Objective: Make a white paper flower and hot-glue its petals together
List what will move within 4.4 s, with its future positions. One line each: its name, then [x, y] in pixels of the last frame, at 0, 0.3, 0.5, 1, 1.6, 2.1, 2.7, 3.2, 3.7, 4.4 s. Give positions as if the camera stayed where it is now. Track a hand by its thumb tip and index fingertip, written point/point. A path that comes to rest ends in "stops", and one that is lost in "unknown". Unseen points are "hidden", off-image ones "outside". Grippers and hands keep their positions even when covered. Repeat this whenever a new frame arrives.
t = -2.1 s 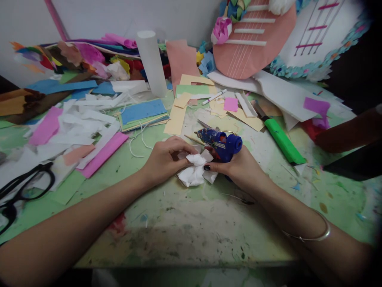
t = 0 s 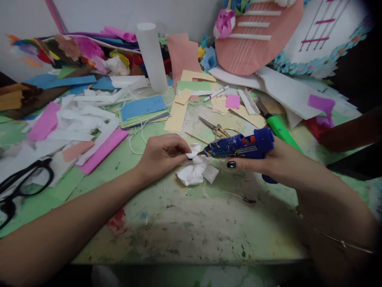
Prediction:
blue hot glue gun: [246, 147] [246, 147] [245, 147] [249, 144] [258, 144] [249, 145] [248, 144] [252, 139] [240, 139] [229, 139]

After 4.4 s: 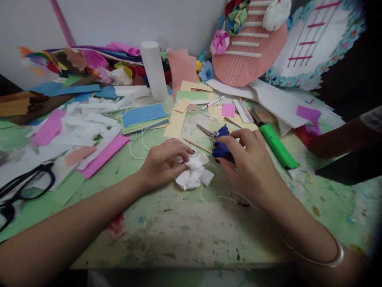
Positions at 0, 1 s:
right hand: [223, 155]/[219, 145] [200, 170]/[203, 168]

